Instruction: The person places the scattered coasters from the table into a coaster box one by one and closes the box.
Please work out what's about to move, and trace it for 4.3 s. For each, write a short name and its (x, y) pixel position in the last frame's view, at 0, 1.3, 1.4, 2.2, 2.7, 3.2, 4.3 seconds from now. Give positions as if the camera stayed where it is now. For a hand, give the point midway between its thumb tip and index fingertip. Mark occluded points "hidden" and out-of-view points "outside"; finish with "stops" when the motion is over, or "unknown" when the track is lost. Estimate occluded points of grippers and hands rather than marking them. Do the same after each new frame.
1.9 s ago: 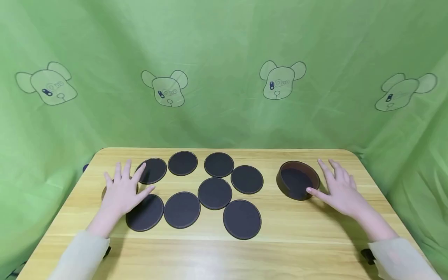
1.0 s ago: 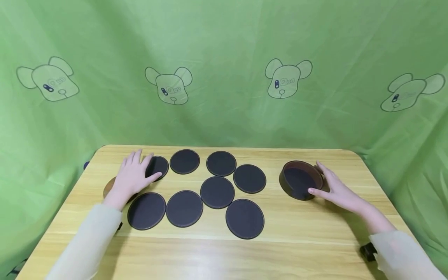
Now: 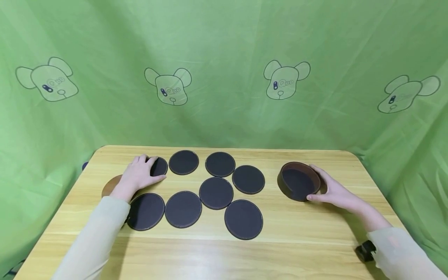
dark round leather coaster: (155, 169) (178, 166) (182, 166) (216, 168) (241, 169) (269, 172) (293, 180)
left hand: (174, 165) (195, 165) (199, 165) (233, 168) (259, 171) (285, 173) (308, 182)
right hand: (319, 179) (310, 181) stops

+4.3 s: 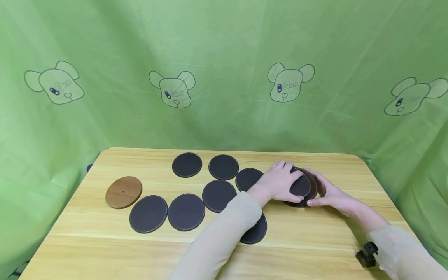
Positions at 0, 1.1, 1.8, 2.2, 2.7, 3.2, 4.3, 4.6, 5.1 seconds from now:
left hand: (312, 185) (308, 186) (276, 170) (253, 163) (229, 158) (213, 158) (206, 163) stops

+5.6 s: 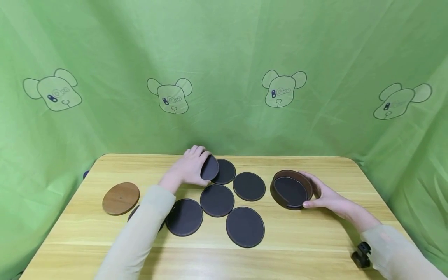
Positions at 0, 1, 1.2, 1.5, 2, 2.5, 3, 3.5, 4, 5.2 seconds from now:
dark round leather coaster: (206, 167) (247, 177) (258, 177) (273, 179) (288, 185) (297, 187) (293, 191) stops
left hand: (222, 168) (262, 177) (273, 177) (287, 180) (301, 184) (308, 186) (308, 188) (306, 186) (290, 177) (245, 170)

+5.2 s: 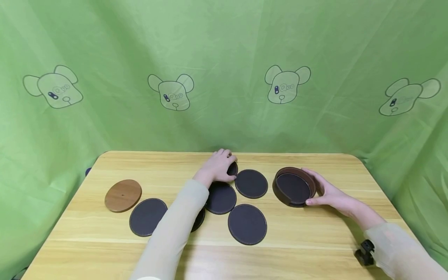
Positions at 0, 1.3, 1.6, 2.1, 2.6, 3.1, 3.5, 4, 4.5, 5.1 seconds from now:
dark round leather coaster: (225, 169) (225, 168) (226, 167) (230, 167) (244, 169) (257, 171) (269, 177) (281, 180) (296, 181) (296, 186)
left hand: (247, 168) (243, 168) (243, 166) (246, 167) (259, 168) (273, 172) (285, 178) (296, 182) (310, 183) (312, 187)

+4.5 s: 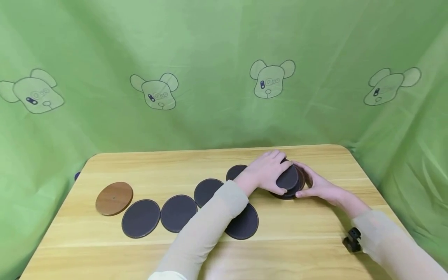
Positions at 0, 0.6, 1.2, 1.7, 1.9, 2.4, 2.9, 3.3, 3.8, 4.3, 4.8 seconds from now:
dark round leather coaster: (237, 173) (237, 173) (237, 173) (237, 173) (237, 173) (237, 173) (237, 173) (245, 182) (245, 181) (245, 183) (247, 180)
left hand: (298, 176) (301, 179) (299, 178) (291, 173) (285, 172) (274, 171) (267, 178) (263, 181) (262, 181) (262, 181) (263, 177)

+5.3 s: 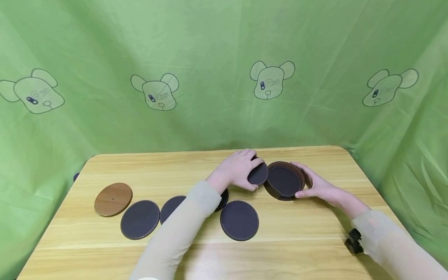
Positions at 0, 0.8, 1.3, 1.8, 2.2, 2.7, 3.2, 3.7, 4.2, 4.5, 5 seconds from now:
dark round leather coaster: (254, 171) (273, 172) (279, 176) (286, 179) (287, 181) (289, 181) (287, 181) stops
left hand: (270, 174) (288, 174) (295, 177) (300, 180) (301, 183) (303, 183) (299, 183) (291, 185) (280, 189) (270, 198) (261, 214)

